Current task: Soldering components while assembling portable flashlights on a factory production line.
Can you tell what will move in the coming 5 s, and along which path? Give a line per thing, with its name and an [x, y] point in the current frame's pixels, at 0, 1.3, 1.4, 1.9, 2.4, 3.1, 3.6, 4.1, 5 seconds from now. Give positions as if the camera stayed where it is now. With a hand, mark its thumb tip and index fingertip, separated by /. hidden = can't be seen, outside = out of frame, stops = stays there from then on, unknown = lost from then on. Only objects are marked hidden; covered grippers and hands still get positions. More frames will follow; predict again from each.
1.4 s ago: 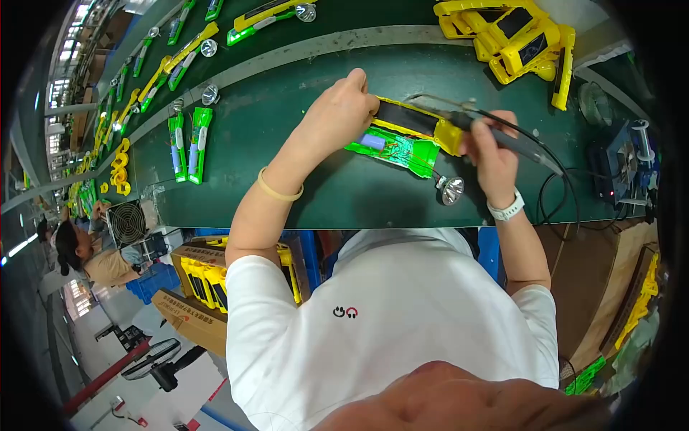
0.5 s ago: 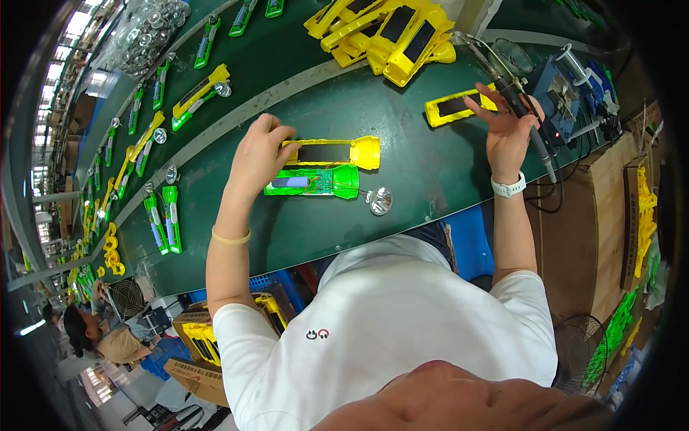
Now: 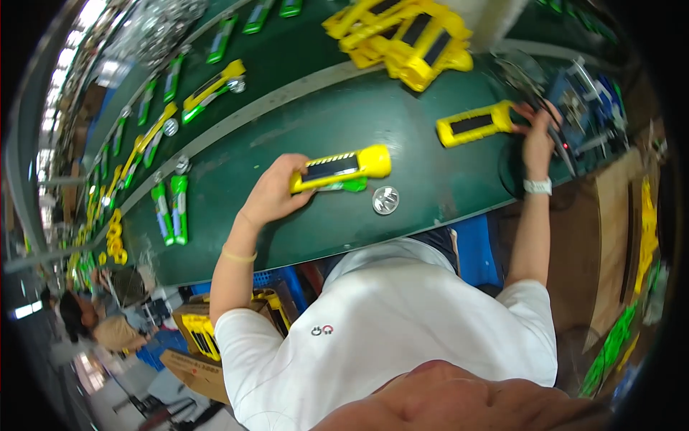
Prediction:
soldering iron with solder feed tube: [541, 111] [458, 135] [442, 126] [471, 144] [449, 162] [436, 167] [442, 164] [443, 166] [473, 155]
yellow flashlight cover with solar panel: [339, 167] [250, 56] stops
green flashlight body with reflector: [340, 185] [244, 66] stops
yellow flashlight cover with solar panel: [477, 123] [377, 125] [352, 143] [343, 142] [345, 136] stops
green flashlight body with reflector: hidden [321, 143] [344, 173] [342, 170] [346, 164] [346, 164] [346, 164] [346, 164] [353, 160]
left hand: [311, 193]/[305, 169] [291, 164]/[289, 140] [315, 190]/[317, 169] [321, 187]/[317, 145] [343, 178]/[342, 174] [340, 174]/[339, 169] [326, 169]/[315, 162] [338, 175]/[345, 166] [348, 178]/[355, 159]
right hand: [542, 110]/[538, 101] [471, 137]/[456, 122] [438, 122]/[420, 115] [471, 138]/[468, 131] [441, 155]/[446, 150] [410, 169]/[423, 156] [427, 161]/[438, 152] [423, 164]/[434, 155] [472, 147]/[473, 143]

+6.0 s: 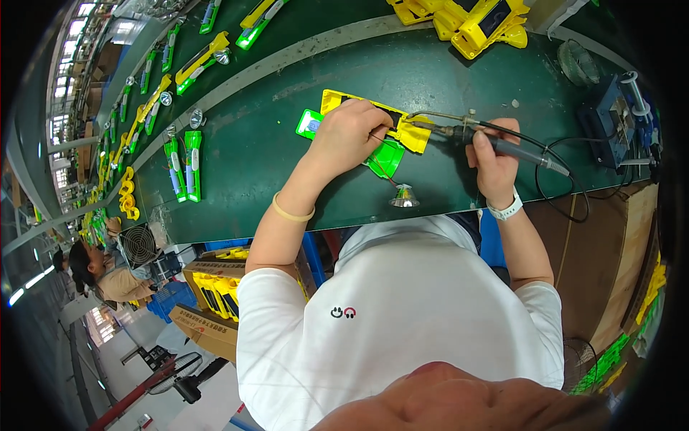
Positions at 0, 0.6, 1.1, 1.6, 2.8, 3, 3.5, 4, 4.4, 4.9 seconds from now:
soldering iron with solder feed tube: [497, 143] [493, 149] [480, 123] [486, 122] [493, 125] [557, 85] outside outside [539, 74] [503, 99]
yellow flashlight cover with solar panel: [382, 116] [388, 116] [388, 119] [390, 116] [390, 118] [389, 120] [388, 119] [390, 116] [360, 102] [284, 0]
green flashlight body with reflector: [361, 147] [361, 146] [361, 146] [361, 146] [361, 146] [361, 146] [361, 146] [361, 146] [356, 122] [279, 23]
left hand: [384, 129]/[386, 124] [384, 130]/[387, 125] [387, 131]/[389, 127] [361, 128]/[355, 108] [343, 107]/[341, 106] [345, 104]/[338, 106] [343, 108]/[341, 104] [359, 97]/[360, 87] [330, 126]/[320, 98] outside
right hand: [475, 136]/[489, 129] [467, 142]/[481, 134] [460, 116]/[468, 105] [470, 115]/[480, 106] [475, 111]/[487, 109] [561, 84]/[560, 80] outside outside [554, 87]/[541, 64] [510, 112]/[502, 86]

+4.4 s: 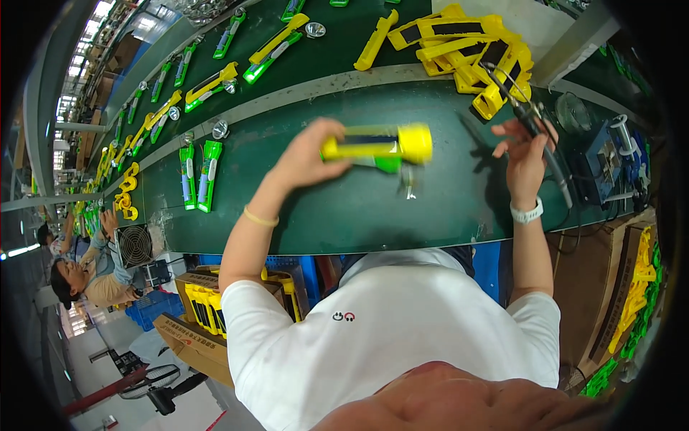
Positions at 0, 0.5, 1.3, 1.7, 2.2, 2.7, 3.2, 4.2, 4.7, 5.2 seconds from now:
soldering iron with solder feed tube: [532, 127] [500, 149] [512, 147] [520, 146] [543, 159] [542, 160] [538, 156] [450, 296] [518, 189] [495, 201]
yellow flashlight cover with solar panel: [377, 143] [316, 37] stops
green flashlight body with reflector: [371, 162] [309, 57] stops
yellow flashlight cover with solar panel: [376, 41] [376, 41] [376, 41] [376, 41] [369, 34] [363, 28] [369, 117] [408, 136] stops
green flashlight body with reflector: [338, 2] [338, 2] [378, 68] [376, 143] [382, 145] [382, 145] [382, 145] [412, 166] [418, 164] [418, 164]
yellow flashlight cover with solar panel: [418, 32] [418, 32] [418, 32] [418, 32] [420, 16] [478, 26] [478, 26] hidden hidden hidden
left hand: [346, 162]/[340, 136] [328, 17]/[313, 14] [360, 92]/[355, 70] [354, 166]/[353, 135] [405, 34]/[408, 4] [403, 24]/[385, 8] [335, 133]/[342, 117] [381, 182]/[386, 159] [400, 178]/[400, 169] [398, 176]/[400, 170]
right hand: [544, 138]/[534, 118] [505, 160]/[500, 137] [512, 153]/[511, 130] [521, 149]/[520, 128] [545, 161]/[547, 142] [546, 166]/[546, 143] [539, 156]/[539, 137] [470, 317]/[469, 294] [509, 187]/[518, 178] [472, 193]/[486, 189]

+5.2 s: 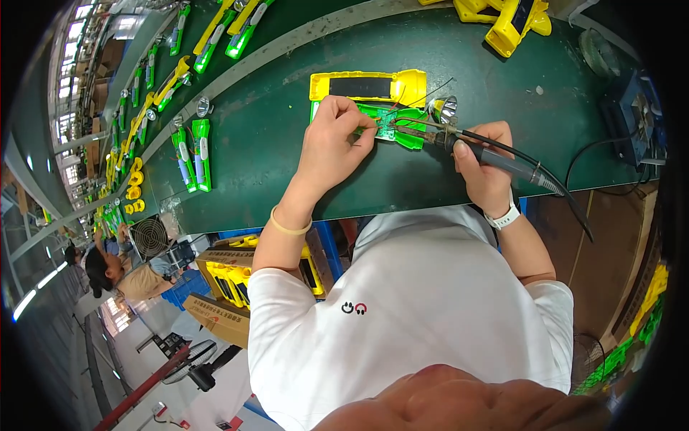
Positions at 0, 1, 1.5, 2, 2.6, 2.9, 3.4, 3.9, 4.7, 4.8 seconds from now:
soldering iron with solder feed tube: [484, 155] [493, 145] [490, 150] [484, 150] [492, 146] [492, 67] [496, 53] [485, 85] [492, 101] [480, 108]
green flashlight body with reflector: [376, 124] [376, 124] [376, 124] [376, 124] [376, 124] [376, 124] [376, 124] [364, 136] [350, 127] [364, 136]
left hand: [368, 131]/[368, 125] [348, 142]/[333, 132] [362, 134]/[373, 128] [367, 141]/[377, 133] [361, 139]/[375, 132] [367, 141]/[374, 130] [398, 96]/[391, 90] [380, 122]/[373, 115] [369, 105]/[372, 100] [370, 105]/[369, 104]
right hand: [455, 146]/[472, 140] [469, 139]/[485, 130] [466, 144]/[481, 135] [456, 144]/[472, 136] [472, 135]/[485, 128] [487, 59]/[479, 52] [484, 38]/[467, 38] [475, 71]/[465, 65] [474, 93]/[485, 88] [456, 102]/[470, 98]

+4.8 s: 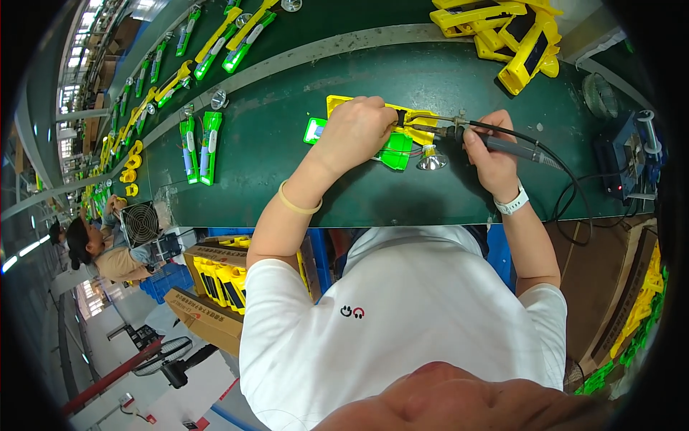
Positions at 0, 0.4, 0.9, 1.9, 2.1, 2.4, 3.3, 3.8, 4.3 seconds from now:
soldering iron with solder feed tube: [487, 141] [475, 134] [465, 108] [460, 136] [456, 132] [448, 138] [523, 137] [574, 21] [525, 143]
yellow flashlight cover with solar panel: [388, 116] [388, 116] [386, 117] [401, 122] [395, 122] [395, 122] [404, 128] stops
yellow flashlight cover with solar panel: hidden hidden hidden hidden hidden hidden hidden outside [473, 116]
left hand: [387, 126]/[387, 125] [385, 124]/[383, 122] [388, 124]/[385, 122] [364, 119]/[365, 114] [359, 118]/[362, 113] [358, 121]/[365, 115] [358, 119]/[363, 115] [357, 120]/[362, 114] [369, 106]/[371, 98]
right hand: [467, 133]/[479, 131] [450, 132]/[465, 129] [456, 106]/[462, 95] [444, 133]/[459, 126] [437, 131]/[452, 126] [428, 135]/[443, 130] [523, 132]/[527, 128] outside [518, 146]/[528, 129]

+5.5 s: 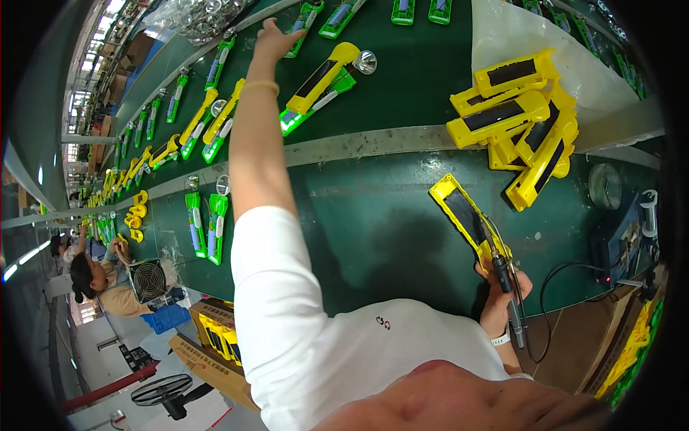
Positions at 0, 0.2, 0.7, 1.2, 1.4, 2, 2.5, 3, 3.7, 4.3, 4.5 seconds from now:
soldering iron with solder feed tube: [504, 275] [504, 276] [507, 262] [535, 287] [527, 287] [496, 291] [501, 290] [509, 288] [515, 292] [509, 290] [506, 287]
yellow flashlight cover with solar panel: [468, 219] [464, 219] [428, 231] [430, 223] [435, 222] stops
green flashlight body with reflector: [303, 27] [300, 22] [412, 267] [417, 264] [428, 263] stops
left hand: [303, 36]/[276, 25] [297, 42]/[272, 31] [374, 260]/[385, 232] [389, 262]/[397, 228] [420, 259]/[419, 231] [416, 266]/[419, 263] [419, 263]/[419, 260] [421, 261]/[422, 258] [405, 274]/[406, 266] [412, 269]/[430, 265] [413, 268]/[432, 264]
right hand: [507, 300]/[514, 270] [507, 299]/[512, 269] [517, 265]/[509, 241] [535, 280]/[537, 271] [523, 281]/[529, 272] [480, 287]/[493, 280] [485, 286]/[497, 279] [495, 283]/[504, 277] [502, 288]/[512, 279] [494, 285]/[505, 278] [489, 283]/[500, 277]

